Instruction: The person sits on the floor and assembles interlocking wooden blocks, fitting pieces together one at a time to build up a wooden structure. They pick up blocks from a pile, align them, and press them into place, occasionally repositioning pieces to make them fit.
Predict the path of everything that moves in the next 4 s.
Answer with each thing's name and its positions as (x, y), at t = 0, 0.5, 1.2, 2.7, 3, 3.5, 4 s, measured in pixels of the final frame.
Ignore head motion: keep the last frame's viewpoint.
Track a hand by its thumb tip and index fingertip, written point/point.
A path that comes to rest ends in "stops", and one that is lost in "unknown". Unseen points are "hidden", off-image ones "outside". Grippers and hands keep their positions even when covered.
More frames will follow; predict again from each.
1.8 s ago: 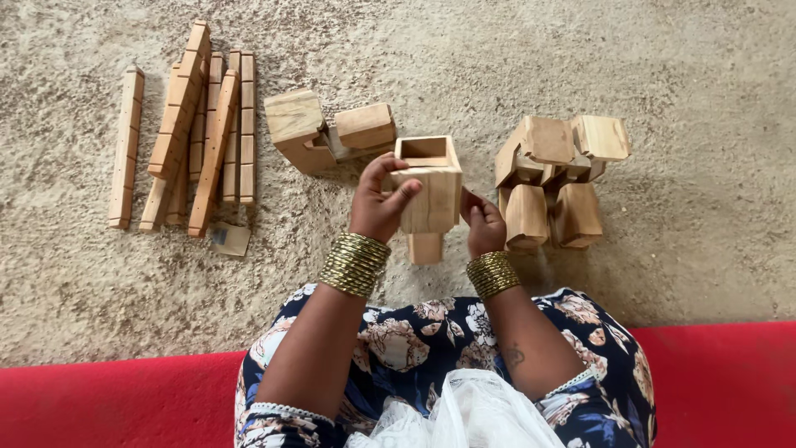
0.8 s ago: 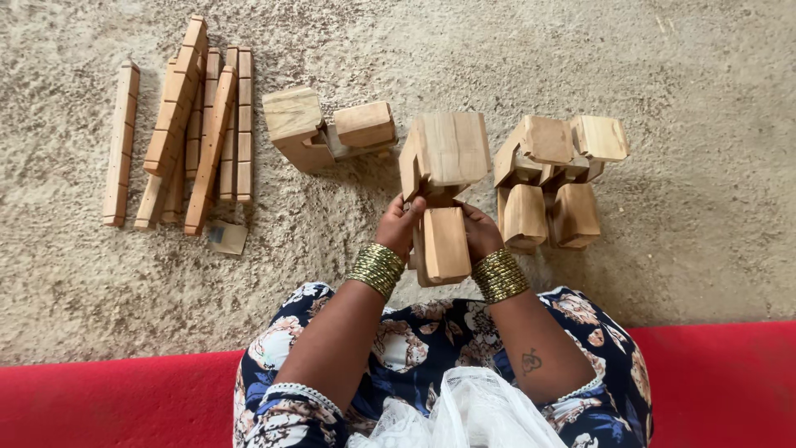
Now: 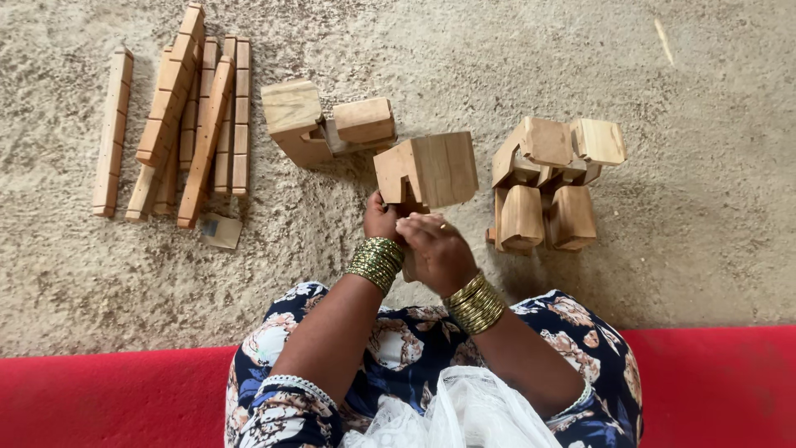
pale wooden toy truck: (420, 193) (416, 187) (404, 187) (379, 173) (393, 178) (377, 174) (403, 177)
small piece of sandpaper: hidden hidden hidden (438, 239) (444, 242) (452, 248) (458, 272)
left hand: (397, 193)/(396, 182) (388, 193)/(385, 182) (380, 202)/(383, 189) (368, 184)/(371, 162) (377, 184)/(382, 171) (367, 187)/(371, 170) (386, 188)/(391, 171)
right hand: (414, 235)/(406, 225) (420, 218)/(415, 210) (417, 235)/(403, 219) (449, 244)/(437, 238) (429, 208)/(421, 196) (463, 244)/(452, 231) (449, 236)/(437, 224)

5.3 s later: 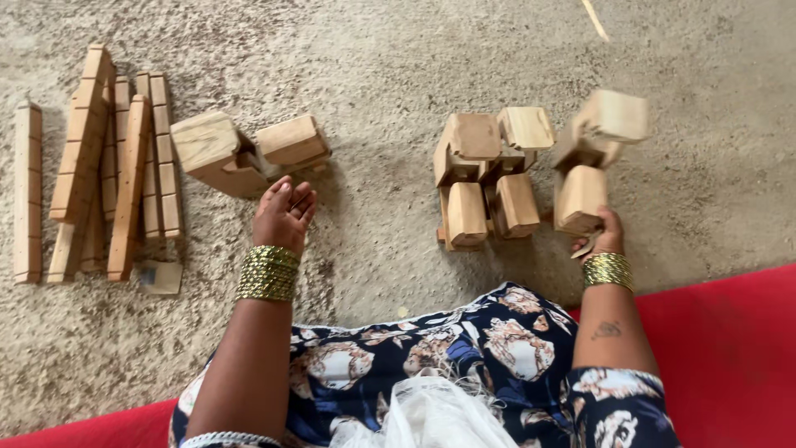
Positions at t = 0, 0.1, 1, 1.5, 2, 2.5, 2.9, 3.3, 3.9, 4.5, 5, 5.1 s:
pale wooden toy truck: (593, 159) (580, 165) (563, 164) (555, 163) (555, 162) (564, 166) stops
wooden toy truck with streaked roof: (247, 157) (247, 157) (247, 157) (247, 157) (247, 157) (247, 157) (243, 150) (249, 146) (310, 175) (371, 208) (363, 208) (362, 208)
small piece of sandpaper: (583, 246) (580, 248) (560, 244) (560, 237) (561, 230) (561, 222) (478, 236) (426, 250) (416, 232) (424, 202) (366, 183) (363, 188)
left hand: (283, 186)/(288, 178) (289, 191)/(294, 183) (554, 200)/(548, 188) (552, 210)/(539, 202) (548, 212)/(534, 191) (328, 135)/(321, 131) (193, 149)/(224, 160) (202, 148)/(232, 144) (272, 154)/(296, 160) (347, 179)/(363, 189) (339, 184)/(358, 196) (339, 182)/(350, 198)
right hand: (602, 196)/(587, 204) (593, 198)/(581, 206) (570, 196)/(546, 210) (561, 205)/(548, 219) (553, 211)/(552, 208) (572, 185)/(578, 174) (479, 194)/(468, 195) (422, 220)/(413, 219) (419, 224)/(417, 199) (426, 201)/(426, 188) (374, 193)/(367, 184) (374, 200)/(364, 186)

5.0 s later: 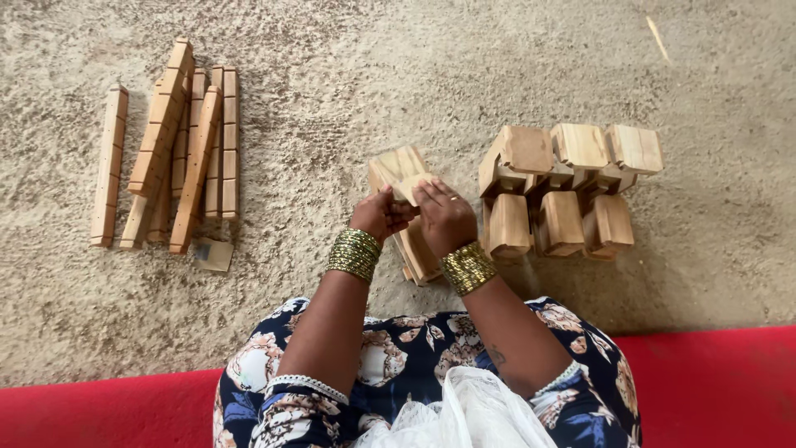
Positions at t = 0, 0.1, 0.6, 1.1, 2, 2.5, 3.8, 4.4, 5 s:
small piece of sandpaper: (414, 188) (410, 192) (409, 192) (407, 187) (369, 172) (371, 169) (414, 186) (430, 164) (420, 158)
left hand: (386, 187)/(404, 200) (387, 184)/(396, 201) (392, 214)/(371, 190) (415, 214)/(369, 165) (392, 189)/(389, 173) (397, 202)/(385, 171) (391, 191)/(385, 164) (394, 190)/(386, 163) (392, 195)/(377, 162)
right hand: (420, 198)/(415, 189) (419, 205)/(411, 190) (419, 201)/(411, 190) (409, 184)/(405, 181) (372, 173)/(370, 169) (374, 165)/(372, 167) (413, 177)/(418, 183) (423, 159)/(432, 158) (420, 159)/(422, 164)

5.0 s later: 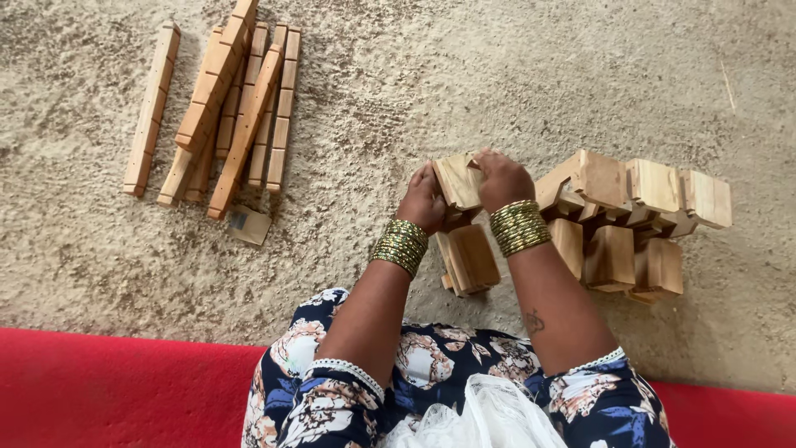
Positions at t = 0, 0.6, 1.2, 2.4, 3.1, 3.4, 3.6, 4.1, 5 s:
small piece of sandpaper: (474, 162) (467, 152) (452, 159) (465, 192) (444, 182) (429, 162) (436, 197) (463, 188) (511, 236)
left hand: (437, 195)/(428, 157) (441, 194)/(433, 162) (432, 202)/(424, 167) (437, 203)/(424, 161) (437, 201)/(425, 162) (436, 202)/(433, 186) (442, 208)/(433, 171) (435, 203)/(426, 162) (497, 224)/(490, 216)
right hand: (475, 163)/(474, 169) (462, 150)/(466, 153) (454, 162)/(456, 170) (471, 200)/(468, 193) (448, 183)/(449, 175) (431, 167)/(431, 164) (450, 209)/(443, 199) (471, 187)/(463, 182) (513, 244)/(513, 222)

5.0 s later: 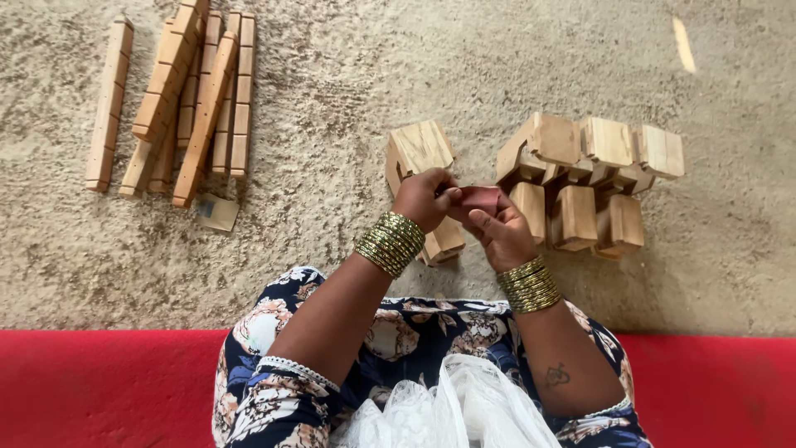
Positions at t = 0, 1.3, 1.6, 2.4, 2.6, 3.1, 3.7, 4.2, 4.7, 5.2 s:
small piece of sandpaper: (475, 203) (452, 186) (460, 236) (452, 253) (452, 230) (443, 197) (434, 232) (434, 230) (441, 202) (438, 210)
left hand: (461, 192)/(454, 186) (435, 192)/(427, 146) (439, 196)/(429, 148) (432, 193)/(425, 148) (433, 194)/(426, 148) (433, 191)/(426, 146) (436, 198)/(428, 148) (436, 198)/(429, 148) (431, 197)/(426, 146) (428, 177)/(432, 149)
right hand: (477, 211)/(477, 189) (437, 191)/(433, 191) (460, 250)/(444, 241) (453, 272)/(432, 263) (448, 246)/(436, 235) (420, 207)/(424, 199) (434, 257)/(430, 243) (436, 256)/(431, 241) (420, 224)/(414, 214) (434, 237)/(427, 226)

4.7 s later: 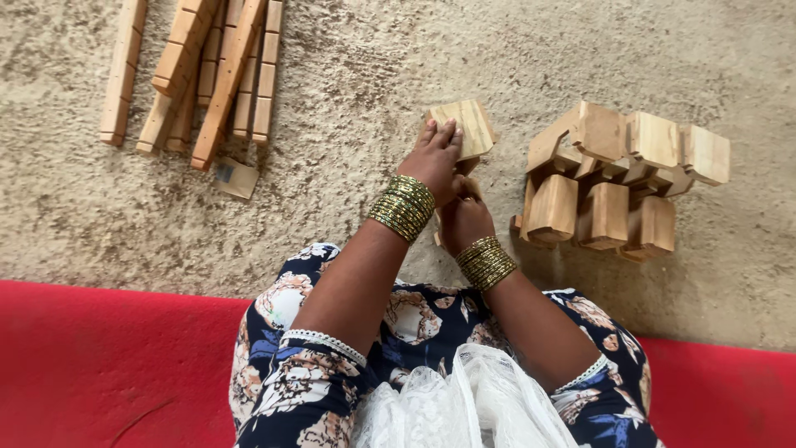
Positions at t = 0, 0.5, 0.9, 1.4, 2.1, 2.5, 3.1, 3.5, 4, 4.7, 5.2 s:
small piece of sandpaper: (468, 187) (462, 195) (460, 196) (466, 189) (463, 183) (476, 229) (472, 241) (478, 237) (489, 238) (507, 241) (494, 251)
left hand: (458, 180)/(458, 126) (456, 158)/(462, 129) (452, 170)/(452, 133) (443, 164)/(447, 132) (438, 158)/(446, 133) (444, 163)/(448, 132) stops
right hand: (443, 207)/(437, 196) (456, 221)/(449, 209) (458, 236)/(448, 214) (471, 207)/(457, 184) (471, 193)/(456, 175) (483, 236)/(472, 225) (456, 256)/(457, 249) (474, 260)/(486, 250) (500, 247)/(498, 239) (511, 250)/(505, 242) (498, 258)/(494, 256)

